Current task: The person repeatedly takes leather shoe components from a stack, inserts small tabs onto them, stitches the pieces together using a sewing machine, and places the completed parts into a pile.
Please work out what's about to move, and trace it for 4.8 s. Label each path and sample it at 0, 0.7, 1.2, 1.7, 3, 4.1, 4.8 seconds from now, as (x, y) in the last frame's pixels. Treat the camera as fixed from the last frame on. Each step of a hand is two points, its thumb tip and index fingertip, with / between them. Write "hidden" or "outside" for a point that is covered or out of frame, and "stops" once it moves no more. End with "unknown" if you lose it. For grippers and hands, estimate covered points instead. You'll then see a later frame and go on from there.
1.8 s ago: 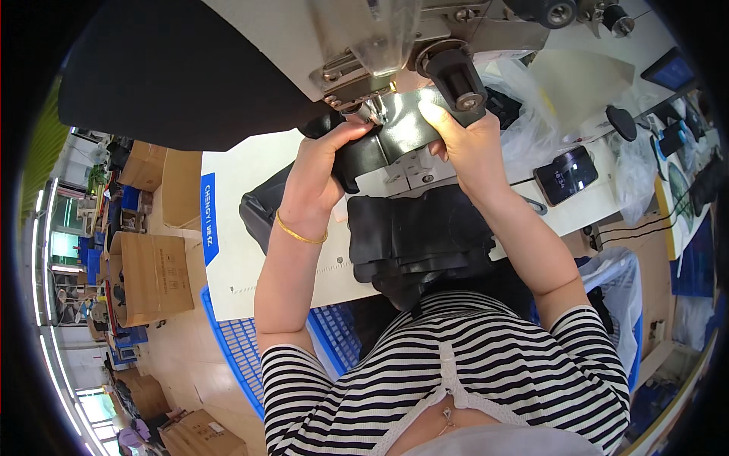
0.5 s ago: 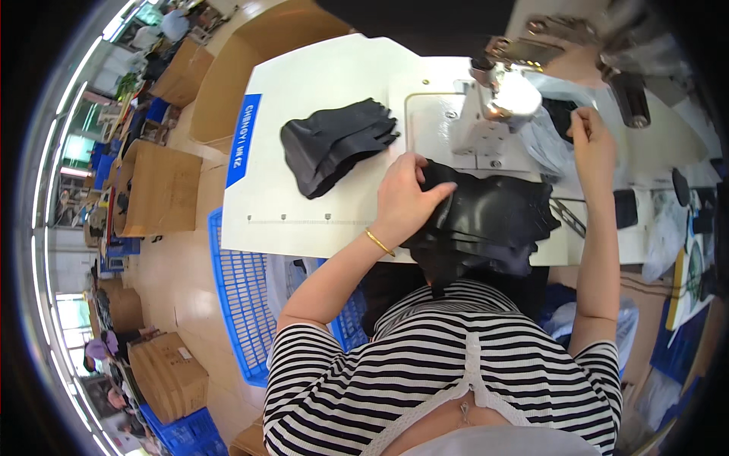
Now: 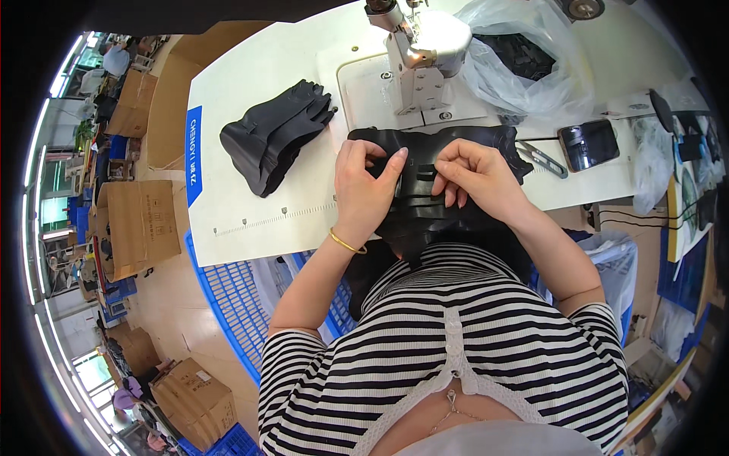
black leather shoe piece: (419, 160) (413, 166) (412, 166) (411, 166) (440, 160) (444, 160) (446, 151)
small black tab: (426, 172) (428, 173) (427, 173) (427, 173) (448, 178) (446, 173) (444, 161)
left hand: (401, 158)/(375, 152) (379, 150)/(352, 154) (367, 152)/(366, 142) (382, 165)/(381, 157) (438, 181)/(421, 153) (438, 172)/(426, 147) (433, 163)/(421, 139)

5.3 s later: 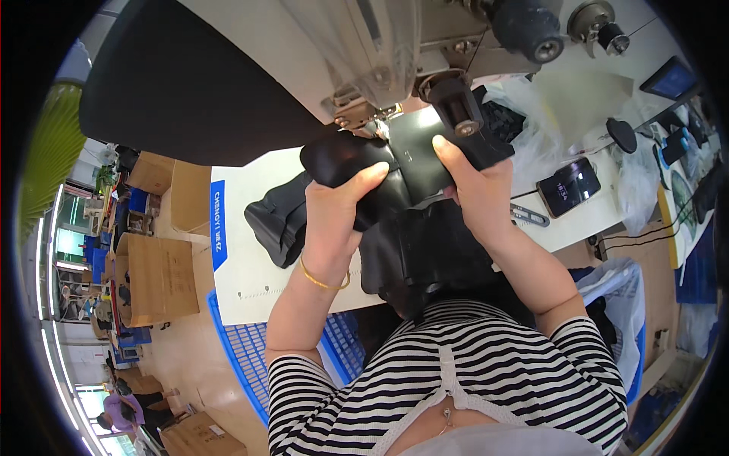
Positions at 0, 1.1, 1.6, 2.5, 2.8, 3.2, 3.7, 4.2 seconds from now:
black leather shoe piece: (407, 157) (401, 145) (402, 145) (398, 146) (403, 158) (417, 200) (423, 206) (423, 210)
small black tab: (393, 166) hidden hidden hidden hidden (405, 214) stops
left hand: (385, 170)/(374, 151) (374, 140)/(369, 131) (375, 140)/(368, 130) (352, 144)/(361, 127) (354, 184)/(363, 166) (399, 218)/(400, 191) (404, 223)/(403, 203) (394, 226)/(393, 201)
right hand: (440, 140)/(439, 145) (434, 118)/(428, 124) (432, 120)/(428, 123) (431, 117)/(423, 116) (434, 149)/(434, 162) (446, 187)/(447, 193) (442, 197)/(442, 193) (451, 192)/(449, 193)

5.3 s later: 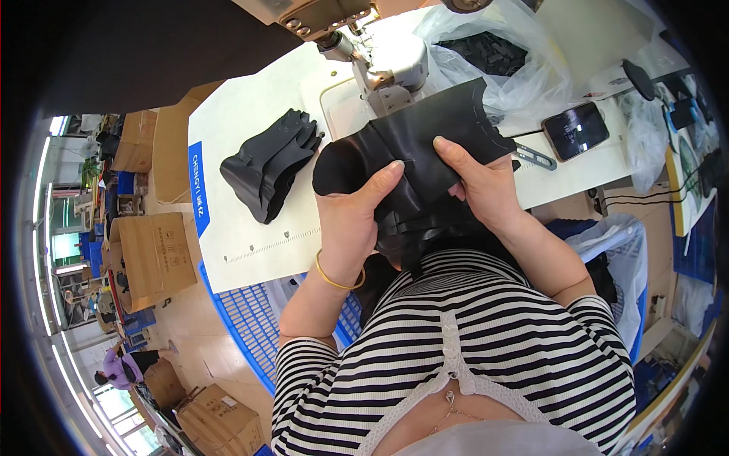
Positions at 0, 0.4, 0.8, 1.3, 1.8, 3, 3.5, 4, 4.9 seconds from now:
black leather shoe piece: (410, 154) (415, 157) (422, 157) (425, 161) (424, 158) (414, 159) (385, 121) (383, 67) (385, 70)
small black tab: (404, 165) (413, 169) (415, 170) (419, 171) (418, 171) (409, 170) (375, 135) hidden hidden
left hand: (399, 168)/(380, 137) (404, 168)/(388, 144) (408, 176)/(393, 148) (411, 177)/(396, 144) (410, 177)/(397, 144) (400, 174)/(389, 143) (366, 133)/(353, 106) (354, 70)/(352, 59) (353, 66)/(347, 54)
right hand: (440, 142)/(437, 136) (424, 180)/(422, 157) (427, 177)/(424, 160) (429, 177)/(427, 162) (430, 175)/(427, 162) (419, 179)/(417, 164) (441, 116)/(430, 126) (430, 49)/(421, 59) (427, 48)/(417, 58)

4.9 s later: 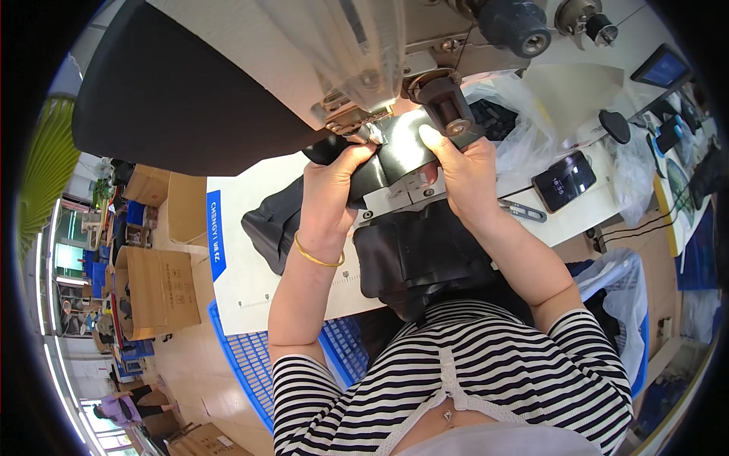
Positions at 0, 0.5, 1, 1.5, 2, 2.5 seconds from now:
black leather shoe piece: (395, 150) (395, 152) (394, 144) (386, 150) (286, 219) (286, 219)
left hand: (368, 144)/(363, 132) (369, 144)/(365, 134) (360, 142)/(363, 133) (327, 135)/(323, 129) (273, 231)/(245, 227) (398, 235)/(395, 216)
right hand: (429, 128)/(421, 137) (426, 133)/(424, 140) (425, 129)/(419, 132) (428, 127)/(424, 123) (431, 241)/(436, 218) (451, 200)/(454, 191)

